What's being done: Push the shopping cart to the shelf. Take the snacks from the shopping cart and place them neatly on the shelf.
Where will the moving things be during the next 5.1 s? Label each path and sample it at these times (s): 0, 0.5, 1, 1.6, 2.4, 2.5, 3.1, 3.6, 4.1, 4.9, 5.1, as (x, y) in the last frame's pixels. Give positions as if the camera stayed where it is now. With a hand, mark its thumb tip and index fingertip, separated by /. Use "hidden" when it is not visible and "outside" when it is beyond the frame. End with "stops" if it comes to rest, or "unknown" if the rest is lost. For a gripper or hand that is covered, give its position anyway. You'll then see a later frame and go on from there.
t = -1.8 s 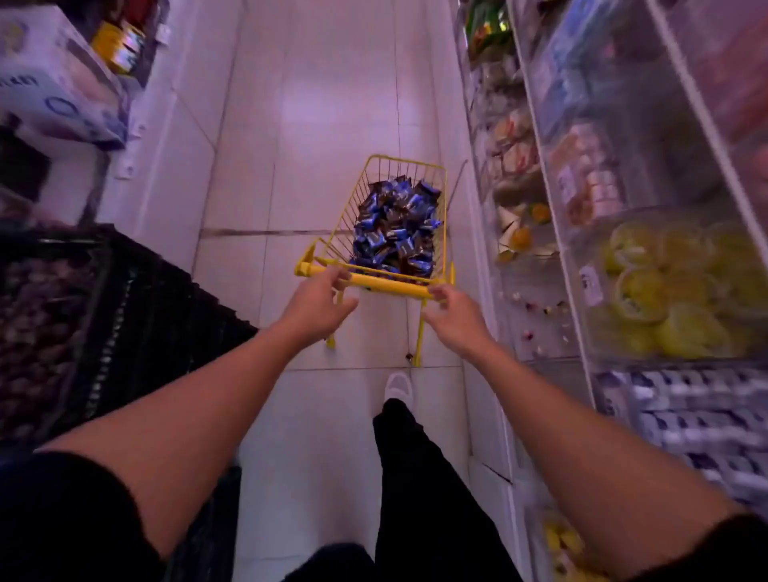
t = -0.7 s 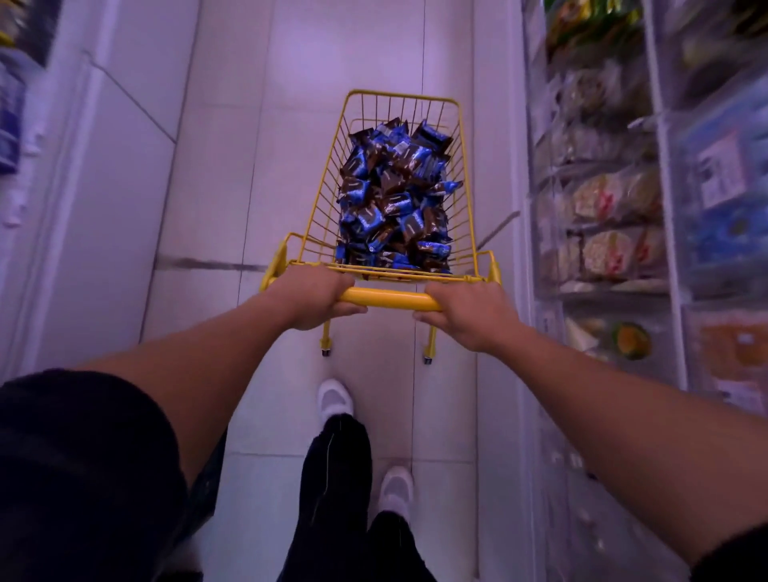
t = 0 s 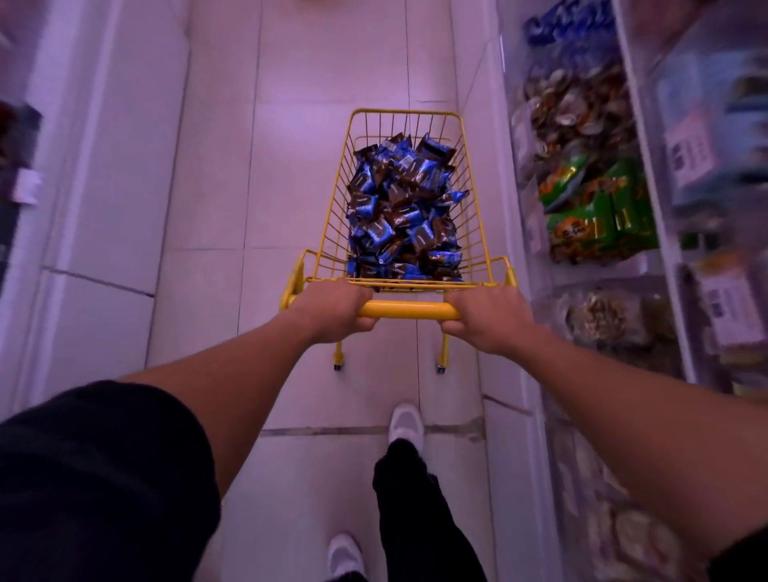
small yellow shopping cart: (402, 223) (400, 44) outside outside outside outside outside outside outside outside outside
left hand: (373, 320)/(363, 312) (381, 140)/(374, 136) (386, 4)/(375, 3) outside outside outside outside outside outside outside outside
right hand: (442, 324)/(456, 315) (445, 138)/(458, 139) (437, 10)/(455, 13) outside outside outside outside outside outside outside outside

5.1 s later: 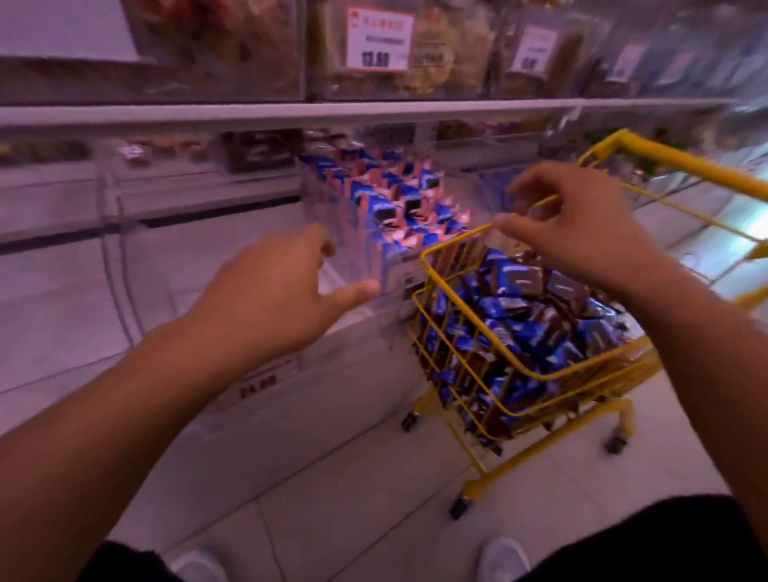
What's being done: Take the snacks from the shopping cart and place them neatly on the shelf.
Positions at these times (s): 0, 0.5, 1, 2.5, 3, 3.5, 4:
bunch of blue-brown snack packets: hidden hidden (515, 286) (517, 251) (520, 249) (483, 254) (295, 228)
left hand: (387, 293)/(338, 262) (511, 324)/(495, 292) (511, 295)/(503, 288) (518, 247)/(516, 248) (515, 244)/(513, 237) (486, 247)/(482, 234) (139, 246)/(144, 233)
right hand: (491, 226)/(506, 202) (516, 354)/(515, 251) (531, 302)/(539, 268) (564, 266)/(568, 230) (581, 246)/(567, 249) (525, 258)/(498, 227) (266, 235)/(267, 211)

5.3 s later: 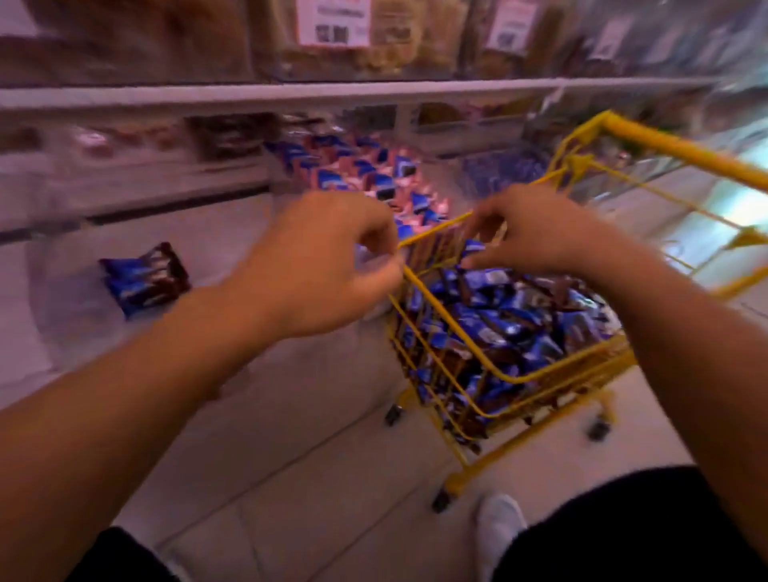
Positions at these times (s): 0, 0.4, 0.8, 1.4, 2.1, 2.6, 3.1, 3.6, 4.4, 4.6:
bunch of blue-brown snack packets: hidden hidden (504, 304) (517, 264) (511, 253) (505, 252) (512, 249) (484, 217) (154, 307) (142, 310)
left hand: (398, 255)/(386, 252) (504, 334)/(460, 312) (509, 336)/(474, 318) (497, 256)/(494, 260) (487, 256)/(490, 244) (474, 258)/(485, 237) (483, 237)/(497, 226) (376, 176)/(391, 176) (58, 262)/(68, 274) (51, 266)/(67, 276)
right hand: (467, 270)/(470, 243) (508, 350)/(493, 276) (516, 337)/(498, 303) (539, 242)/(541, 257) (515, 279)/(504, 224) (522, 273)/(519, 230) (534, 278)/(525, 214) (485, 253)/(470, 202) (170, 336)/(167, 263) (161, 339)/(151, 298)

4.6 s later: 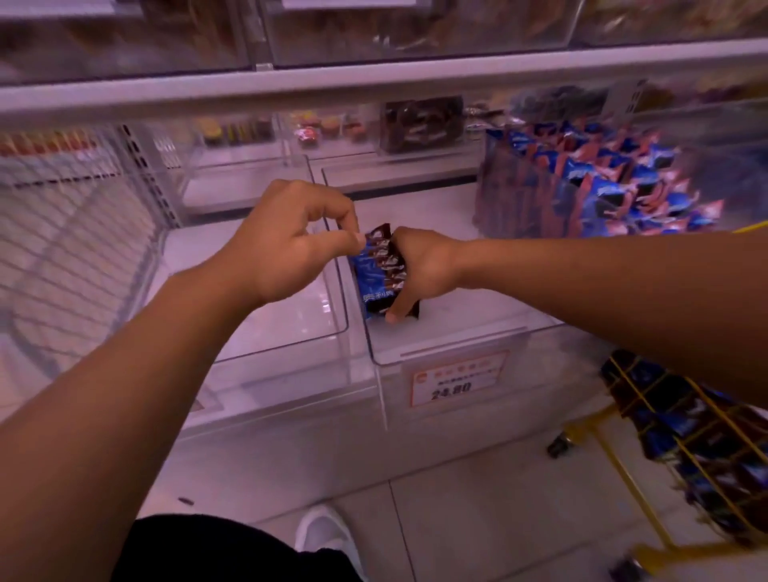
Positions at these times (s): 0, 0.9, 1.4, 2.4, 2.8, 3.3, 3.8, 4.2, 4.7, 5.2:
small yellow shopping cart: (710, 426) outside outside stops
bunch of blue-brown snack packets: hidden hidden outside outside outside outside outside outside outside (466, 220)
left hand: (366, 236)/(357, 248) outside outside outside outside outside outside outside outside (465, 239)/(413, 177)
right hand: (388, 319)/(385, 278) outside outside outside outside outside outside outside outside (465, 260)/(430, 223)

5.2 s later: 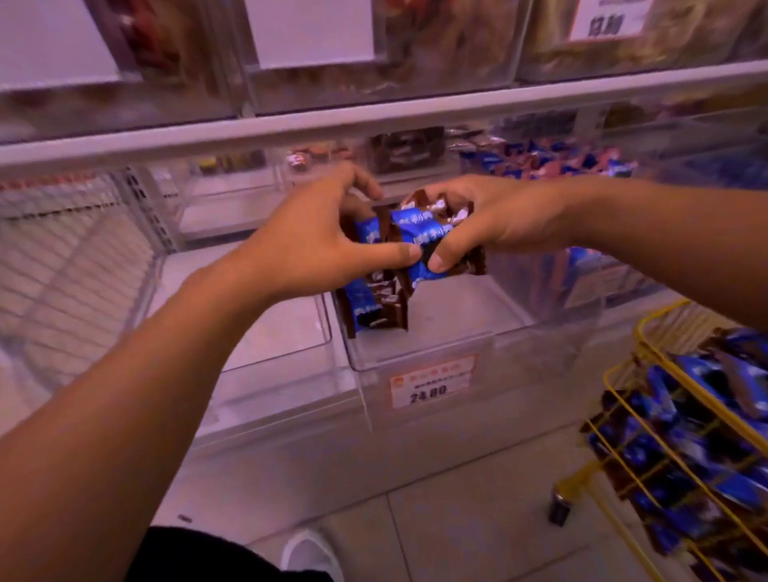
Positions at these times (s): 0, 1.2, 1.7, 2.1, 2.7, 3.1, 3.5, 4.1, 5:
bunch of blue-brown snack packets: (432, 238) (383, 324) stops
blue-brown snack packet: hidden hidden hidden hidden outside outside (711, 263) (386, 347) (387, 340)
blue-brown snack packet: hidden hidden hidden outside outside outside (560, 238) (362, 207) (391, 329)
blue-brown snack packet: hidden hidden hidden (750, 380) (750, 324) (736, 322) (571, 198) (348, 173) (356, 208)
left hand: (426, 255)/(383, 201) (560, 223)/(541, 242) (763, 436)/(732, 397) (758, 412)/(718, 376) (741, 347)/(737, 310) outside (568, 189)/(556, 172) (376, 206)/(352, 155) (379, 209)/(359, 195)
right hand: (432, 273)/(401, 241) (646, 247)/(654, 248) outside/(753, 344) outside outside outside (762, 237)/(683, 199) (389, 353)/(369, 323) (409, 325)/(410, 323)

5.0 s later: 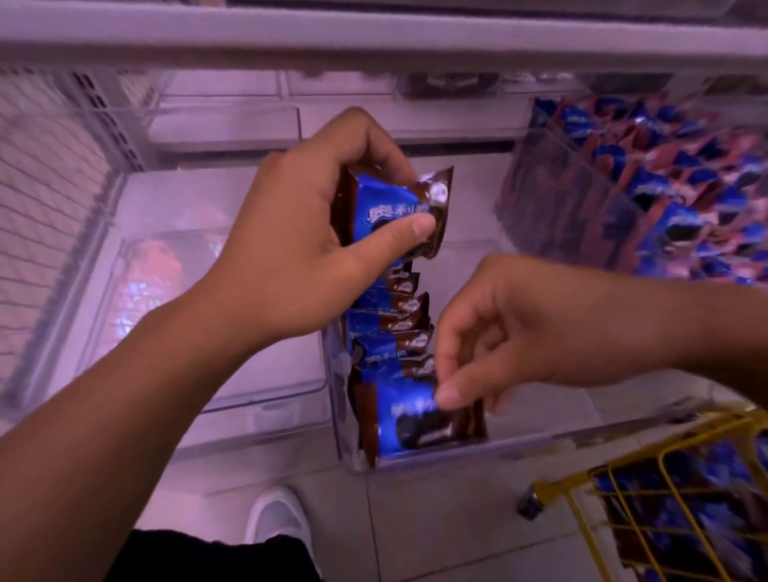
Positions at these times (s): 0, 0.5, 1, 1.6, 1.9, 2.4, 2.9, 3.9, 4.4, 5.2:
blue-brown snack packet: (420, 418) (400, 438) (414, 430) stops
blue-brown snack packet: (396, 214) (396, 229) (452, 255) (426, 231) (416, 231) (438, 243) (468, 258) stops
left hand: (430, 212)/(401, 178) (428, 238)/(406, 207) (493, 274)/(464, 229) (376, 344)/(378, 311) (372, 341)/(382, 301) (630, 308)/(604, 275) outside/(761, 498) outside outside outside
right hand: (443, 399)/(444, 391) (419, 449)/(425, 399) (486, 286)/(453, 233) (437, 230)/(442, 212) (429, 225)/(443, 210) outside outside outside outside outside

